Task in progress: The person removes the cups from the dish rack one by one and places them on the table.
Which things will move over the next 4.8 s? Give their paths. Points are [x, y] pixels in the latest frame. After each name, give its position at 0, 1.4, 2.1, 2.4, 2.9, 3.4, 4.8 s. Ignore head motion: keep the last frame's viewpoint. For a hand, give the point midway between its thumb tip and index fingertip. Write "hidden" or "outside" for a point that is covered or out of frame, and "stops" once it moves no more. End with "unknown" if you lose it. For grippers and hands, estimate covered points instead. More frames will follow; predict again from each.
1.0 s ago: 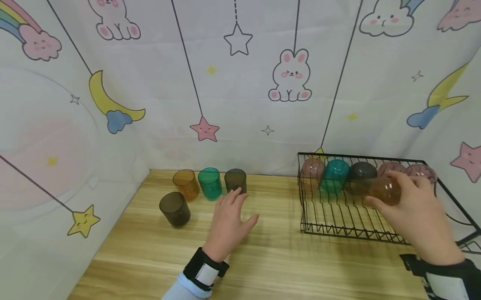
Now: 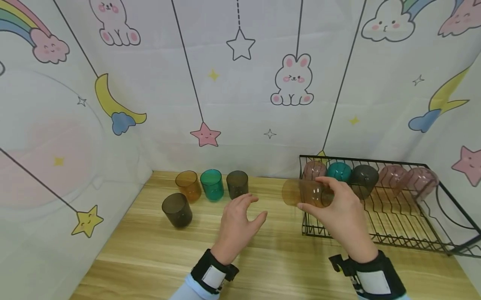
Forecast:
amber translucent cup: [307, 193] [290, 189] [284, 194] [281, 195] [281, 196] [254, 197] [206, 204]
left hand: [258, 204] [267, 182] [271, 182] [275, 184] [275, 186] [251, 188] [203, 190]
right hand: [302, 190] [289, 194] [282, 199] [279, 201] [278, 200] [279, 202] [281, 203]

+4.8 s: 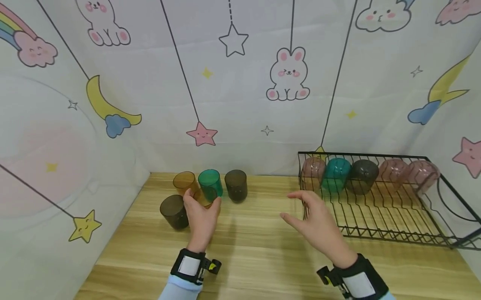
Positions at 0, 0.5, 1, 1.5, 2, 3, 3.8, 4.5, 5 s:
pink translucent cup: [313, 172] [313, 172] [312, 170] [311, 169] [309, 169] [323, 173] [304, 169] [295, 178] [296, 181]
left hand: [201, 191] [225, 180] [268, 196] [274, 209] [273, 210] [273, 213] [270, 212] [260, 203] [253, 182]
right hand: [280, 202] [310, 172] [306, 169] [302, 169] [301, 169] [322, 169] [306, 168] [292, 183] [291, 187]

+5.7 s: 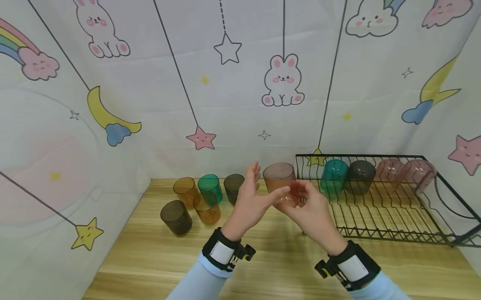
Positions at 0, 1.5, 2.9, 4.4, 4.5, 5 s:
pink translucent cup: [281, 183] [265, 198] [234, 209] stops
left hand: [265, 172] [261, 190] [229, 196] [278, 216] stops
right hand: [279, 191] [280, 196] [285, 193] [319, 171] [319, 171] [323, 173]

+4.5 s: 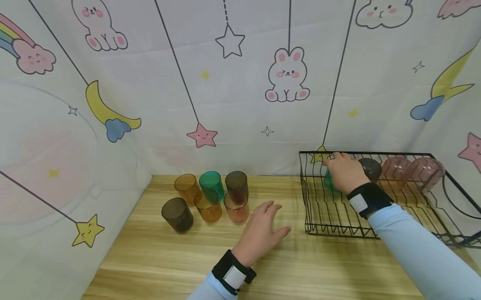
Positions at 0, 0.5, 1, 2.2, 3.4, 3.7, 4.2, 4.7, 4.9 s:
teal translucent cup: [333, 177] [335, 181] [330, 174] [305, 171] [292, 186] [291, 187] [288, 181] [273, 179] [270, 180]
left hand: [280, 215] [279, 215] [278, 212] [268, 202] [277, 170] [279, 172] [280, 171] [269, 171] [266, 173]
right hand: [323, 168] [327, 171] [328, 173] [306, 176] [292, 193] [291, 194] [293, 189] [302, 184] [303, 185]

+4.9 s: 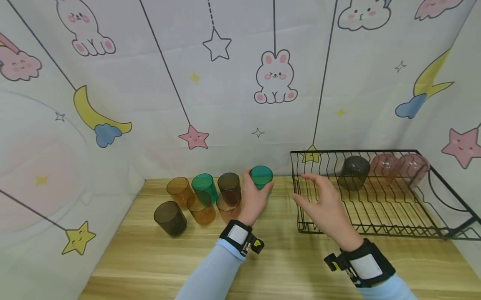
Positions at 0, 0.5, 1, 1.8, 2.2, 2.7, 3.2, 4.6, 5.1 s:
teal translucent cup: [262, 180] [257, 183] [257, 184] [253, 188] stops
dark gray translucent cup: [354, 172] [354, 172] [354, 172] [354, 172] [354, 172] [343, 172] [339, 172] [323, 169] [306, 174]
left hand: [257, 173] [252, 177] [252, 178] [260, 179] [265, 194] [271, 213] [270, 215] [264, 206] [263, 203]
right hand: [292, 184] [293, 186] [292, 187] [305, 176] [326, 166] [336, 168] [337, 168] [330, 169] [310, 175]

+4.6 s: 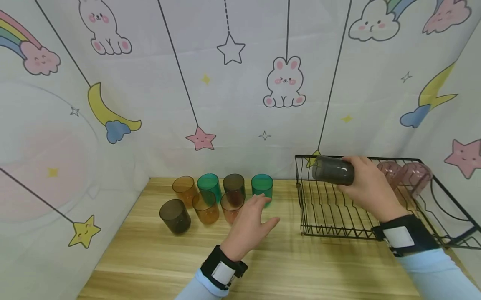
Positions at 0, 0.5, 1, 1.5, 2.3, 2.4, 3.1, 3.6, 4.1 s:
dark gray translucent cup: [334, 171] [318, 174] [309, 183] [303, 187] [295, 194] [294, 194] [289, 194] [278, 204] [270, 208]
left hand: [270, 207] [269, 204] [265, 191] [267, 184] [281, 179] [283, 179] [282, 183] [274, 194] [265, 200]
right hand: [336, 173] [316, 178] [306, 187] [299, 193] [290, 201] [289, 202] [286, 203] [288, 203] [288, 206]

